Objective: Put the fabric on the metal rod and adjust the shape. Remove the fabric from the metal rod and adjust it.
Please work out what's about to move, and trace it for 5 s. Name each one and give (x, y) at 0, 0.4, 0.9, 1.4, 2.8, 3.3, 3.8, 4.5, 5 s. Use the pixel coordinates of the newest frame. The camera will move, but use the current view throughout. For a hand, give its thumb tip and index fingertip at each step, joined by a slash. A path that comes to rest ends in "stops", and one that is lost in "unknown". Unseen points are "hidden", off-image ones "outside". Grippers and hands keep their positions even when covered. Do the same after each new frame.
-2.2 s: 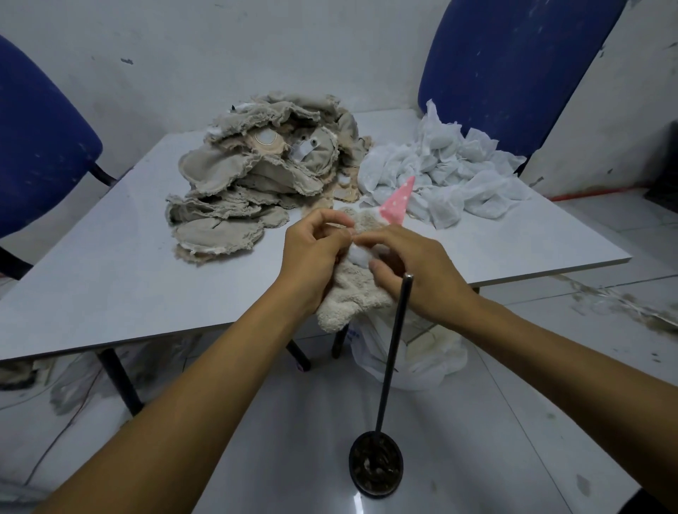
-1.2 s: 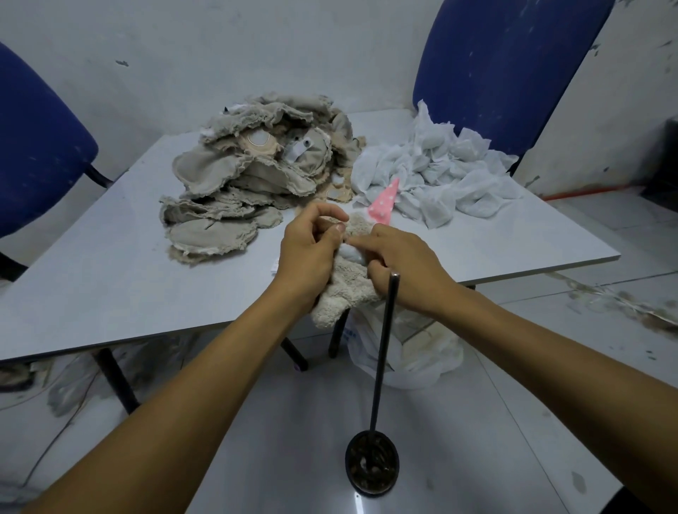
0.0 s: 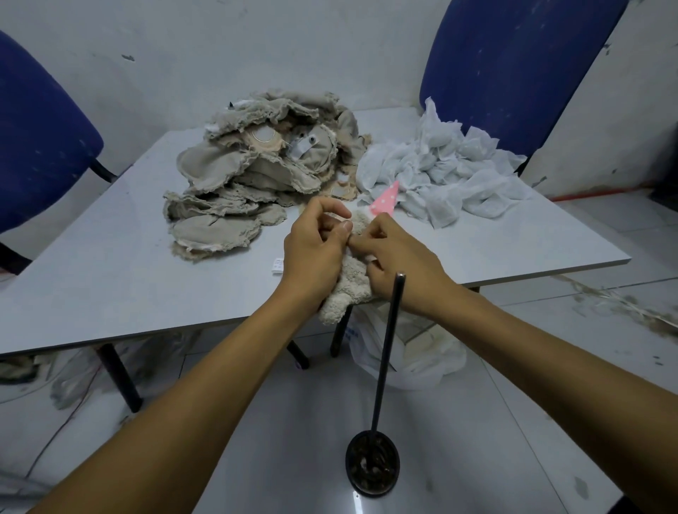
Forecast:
grey plush toy skin with pink hat: (353, 270) (359, 268) (349, 269) (363, 261) (363, 435) stops
small tan fabric piece with orange pad: hidden hidden hidden hidden (371, 253) (378, 260) (394, 238) (397, 276) (403, 269)
left hand: (345, 222)/(348, 215) (347, 223)/(352, 216) (343, 232)/(341, 228) (331, 255)/(340, 229) (358, 244)/(349, 192) (370, 241)/(377, 252) (384, 257)/(376, 241) (384, 271)/(368, 277) (386, 287)/(383, 279)
right hand: (370, 262)/(350, 257) (373, 257)/(349, 243) (369, 240)/(375, 190) (390, 241)/(384, 175) (373, 264)/(359, 229) (378, 266)/(378, 256) (413, 272)/(378, 248) (411, 297)/(408, 276) (416, 273)/(421, 270)

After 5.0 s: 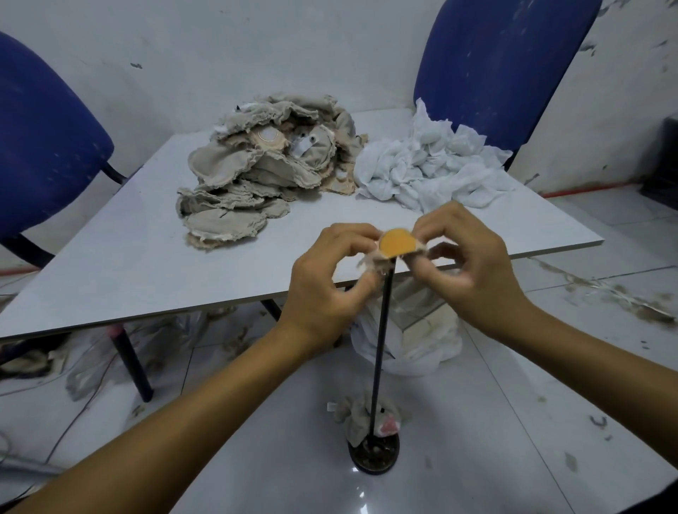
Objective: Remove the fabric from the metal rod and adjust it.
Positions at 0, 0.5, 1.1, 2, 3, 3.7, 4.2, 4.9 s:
small tan fabric piece with orange pad: (394, 246) (385, 220) hidden hidden hidden hidden hidden hidden
small tan fabric piece with orange pad: hidden hidden hidden hidden (338, 233) (357, 223) (379, 231) (389, 272)
left hand: (380, 262)/(378, 255) (373, 212)/(380, 218) (333, 206)/(345, 200) (365, 180)/(361, 174) (337, 233)/(327, 216) (360, 236)/(347, 223) (374, 229)/(363, 232) (368, 275)/(363, 272)
right hand: (405, 249)/(410, 246) (389, 231)/(400, 231) (363, 216)/(345, 196) (375, 184)/(363, 170) (365, 223)/(354, 218) (355, 236)/(354, 217) (389, 238)/(377, 241) (399, 275)/(405, 269)

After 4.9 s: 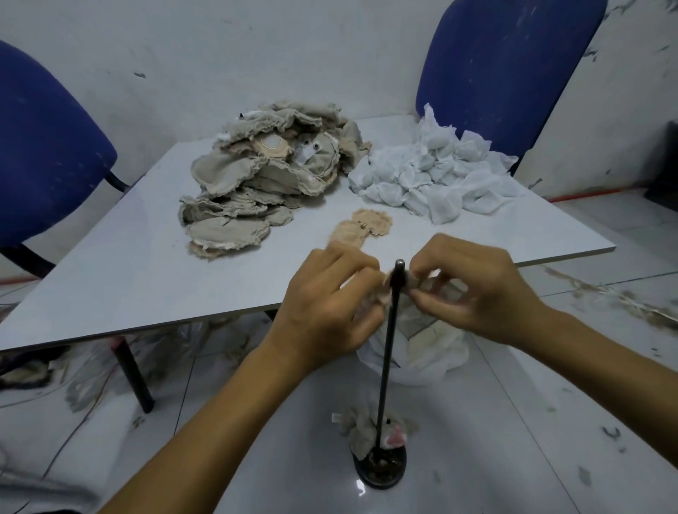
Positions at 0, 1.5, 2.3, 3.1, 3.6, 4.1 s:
small tan fabric piece with orange pad: (396, 281) (404, 248) (348, 490) stops
small tan fabric piece with orange pad: (347, 235) (347, 235) (354, 232) (382, 233) (383, 245) (378, 233)
left hand: (377, 285)/(370, 282) (395, 246)/(399, 230) (358, 257)/(363, 240) (372, 224)/(380, 218) (376, 243)/(382, 223) (381, 227)/(368, 201)
right hand: (408, 285)/(414, 279) (398, 249)/(422, 256) (380, 252)/(390, 256) (386, 244)/(391, 228) (391, 247)/(390, 256) (390, 256)/(375, 257)

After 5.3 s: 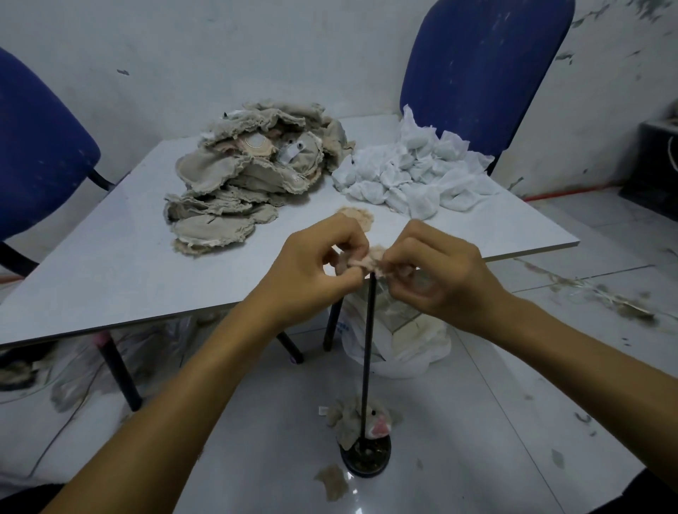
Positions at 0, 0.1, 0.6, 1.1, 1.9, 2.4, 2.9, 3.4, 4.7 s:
small tan fabric piece with orange pad: (370, 262) (370, 265) (345, 212) (345, 226) hidden hidden hidden hidden hidden
small tan fabric piece with orange pad: (356, 217) (356, 217) hidden hidden (349, 247) (365, 228) (363, 236) (368, 221) (323, 283)
pile of grey inside-out plush skins: (258, 173) (258, 173) (258, 173) (258, 173) (258, 173) (258, 173) (258, 173) (258, 173) (251, 159)
left hand: (362, 269)/(355, 264) (355, 272)/(350, 270) (330, 215)/(320, 222) (341, 212)/(360, 231) (346, 249)/(350, 231) (358, 227)/(354, 242) (368, 210)/(370, 229) (373, 234)/(360, 236) (290, 191)/(299, 175)
right hand: (387, 262)/(389, 259) (387, 269)/(385, 264) (389, 222)/(391, 213) (355, 231)/(359, 234) (360, 229)/(358, 221) (371, 242)/(360, 219) (365, 233)/(366, 234) (374, 227)/(384, 226) (321, 197)/(301, 187)

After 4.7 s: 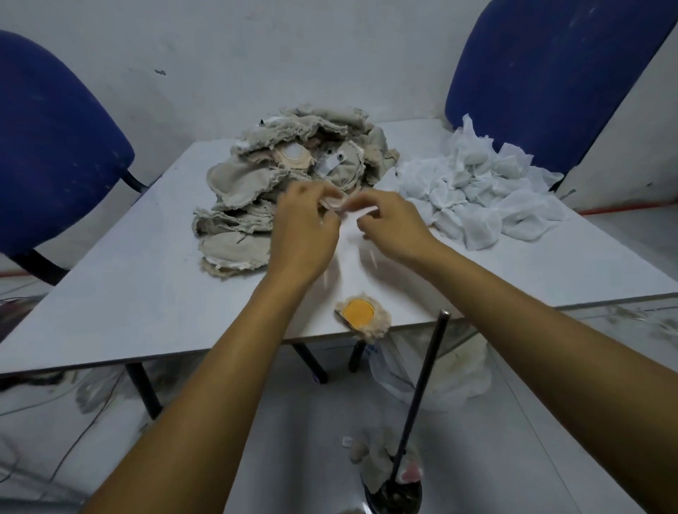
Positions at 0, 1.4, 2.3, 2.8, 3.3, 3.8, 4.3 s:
small tan fabric piece with orange pad: hidden (385, 264) (409, 257) (393, 259) (378, 260) (412, 248) (430, 300)
small tan fabric piece with orange pad: hidden (360, 279) (366, 265) (355, 289) hidden hidden hidden
pile of grey inside-out plush skins: (291, 178) (298, 192) stops
left hand: (331, 213)/(342, 194) (329, 238)/(328, 235) (383, 263)/(377, 258) (364, 260)/(373, 264) (362, 236)/(365, 216) (414, 260)/(395, 266) (411, 312)/(410, 308)
right hand: (364, 220)/(342, 206) (380, 283)/(379, 267) (381, 268)/(390, 255) (390, 264)/(380, 237) (389, 267)/(388, 256) (418, 237)/(420, 260) (446, 303)/(455, 297)

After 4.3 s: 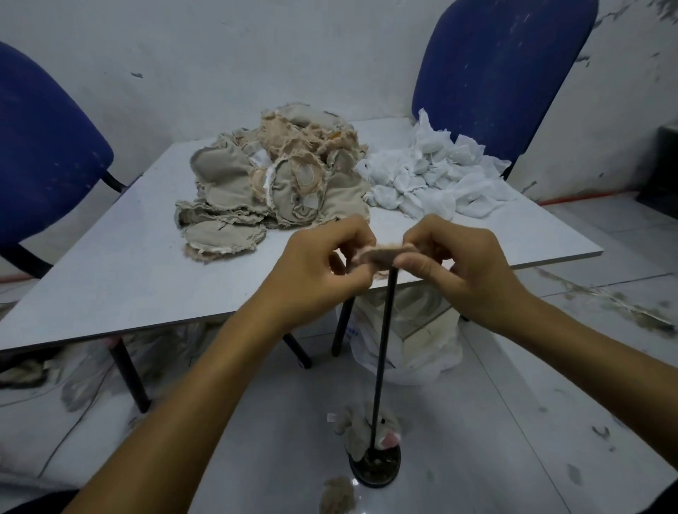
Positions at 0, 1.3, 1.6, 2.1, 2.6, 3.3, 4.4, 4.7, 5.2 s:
small tan fabric piece with orange pad: (383, 255) (389, 232) (387, 237) hidden hidden (342, 496) stops
small tan fabric piece with orange pad: (372, 263) (372, 263) (372, 263) (371, 267) (370, 251) (373, 253) (398, 256) (370, 297) (332, 456)
small tan fabric piece with orange pad: hidden (297, 261) (297, 261) (297, 261) (297, 261) (297, 261) (297, 261) (318, 264) (351, 267)
left hand: (369, 268)/(366, 261) (373, 244)/(369, 247) (378, 234)/(375, 225) (345, 255)/(357, 244) (353, 243)/(359, 233) (366, 234)/(377, 246) (374, 291)/(371, 289) (338, 253)/(344, 239) (353, 264)/(353, 251)
right hand: (394, 254)/(403, 252) (391, 232)/(399, 239) (385, 237)/(405, 243) (382, 275)/(374, 260) (388, 247)/(367, 219) (377, 262)/(378, 256) (412, 266)/(414, 269) (389, 291)/(382, 284) (380, 268)/(366, 250)

